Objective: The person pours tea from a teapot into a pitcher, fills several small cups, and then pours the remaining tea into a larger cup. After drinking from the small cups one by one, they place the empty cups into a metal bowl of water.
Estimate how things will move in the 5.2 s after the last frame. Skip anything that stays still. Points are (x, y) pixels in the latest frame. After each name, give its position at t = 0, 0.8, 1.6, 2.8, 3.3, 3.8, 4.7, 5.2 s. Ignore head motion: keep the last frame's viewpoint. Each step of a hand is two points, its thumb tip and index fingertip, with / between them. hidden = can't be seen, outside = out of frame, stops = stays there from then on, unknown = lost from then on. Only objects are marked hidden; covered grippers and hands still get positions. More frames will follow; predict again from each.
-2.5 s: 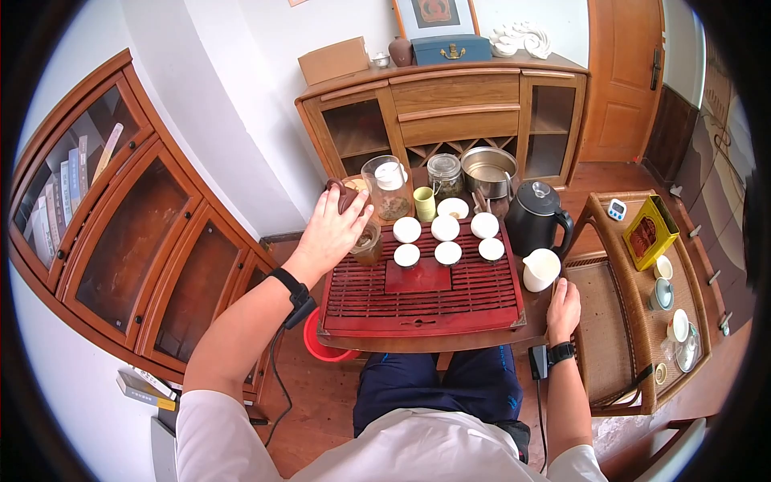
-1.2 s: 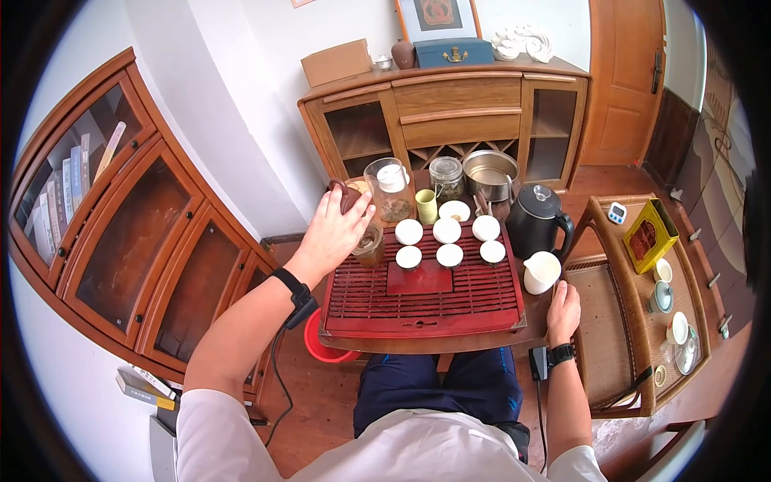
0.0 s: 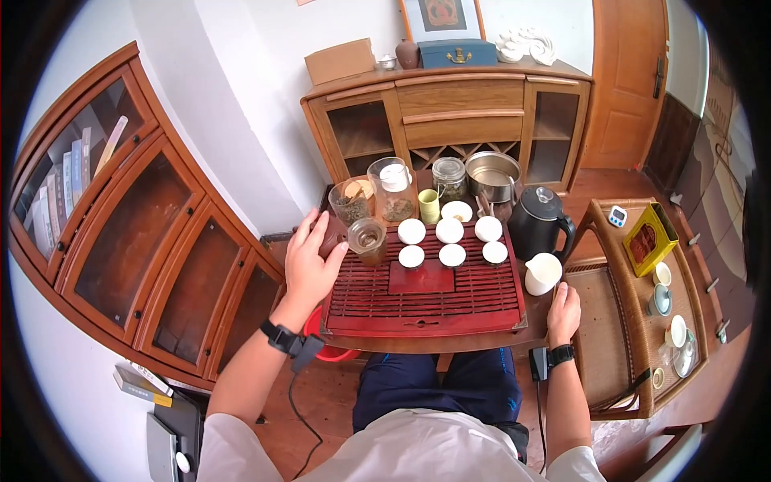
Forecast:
brown clay teapot: (329, 240) (355, 283) (352, 285) stops
left hand: (342, 248)/(326, 215) (373, 291)/(353, 262) (371, 291)/(336, 266) (370, 291)/(337, 269) (363, 257)/(332, 228) (377, 250)/(350, 214) (374, 250)/(348, 215) (377, 241)/(349, 218)

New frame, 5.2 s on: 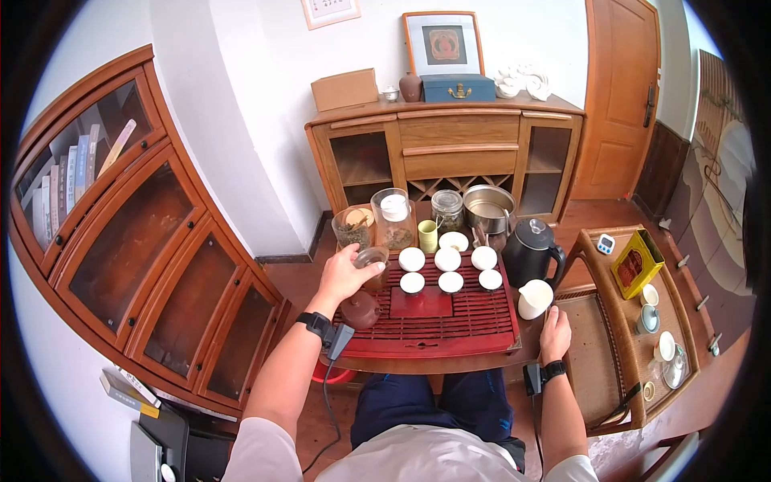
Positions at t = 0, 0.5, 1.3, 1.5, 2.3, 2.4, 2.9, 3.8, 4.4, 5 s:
left hand: (382, 267)/(354, 244) (376, 276)/(354, 243) (378, 285)/(352, 242) (382, 283)/(354, 242) (375, 279)/(352, 242) (375, 279)/(351, 242) (381, 277)/(354, 237) stops

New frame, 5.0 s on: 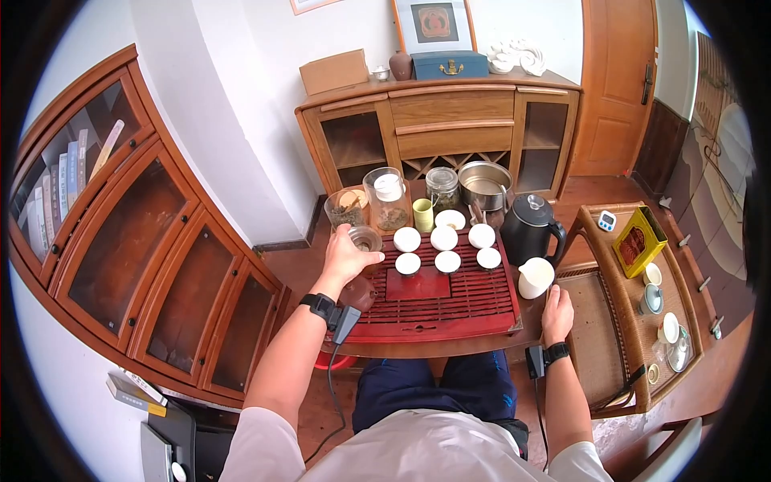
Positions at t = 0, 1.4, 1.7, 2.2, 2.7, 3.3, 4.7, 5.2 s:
clear glass tea pitcher: (366, 243) (379, 211) (382, 212) (384, 213) (388, 210) (380, 202) (433, 203) (427, 196)
left hand: (380, 256)/(346, 225) (388, 224)/(365, 192) (391, 229)/(369, 196) (391, 230)/(371, 194) (390, 229)/(377, 191) (383, 219)/(367, 186) (431, 224)/(423, 184) (424, 216)/(416, 177)
right hand: (558, 285)/(555, 293) (558, 286)/(555, 291) (573, 277)/(563, 284) (516, 277)/(507, 300) unknown

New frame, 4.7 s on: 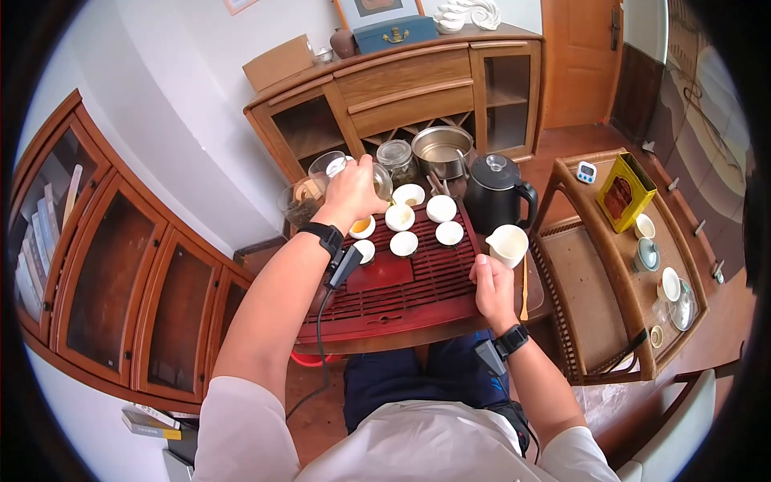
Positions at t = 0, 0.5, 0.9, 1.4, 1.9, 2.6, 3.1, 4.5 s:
clear glass tea pitcher: (378, 183) (370, 177) (368, 177) (376, 177) (411, 169) (418, 168) (420, 166) (337, 191)
left hand: (379, 206)/(365, 164) (370, 199)/(356, 159) (370, 201)/(355, 159) (389, 190)/(357, 154) (417, 189)/(396, 143) (420, 194)/(410, 143) (419, 191)/(413, 140) (348, 210)/(322, 169)

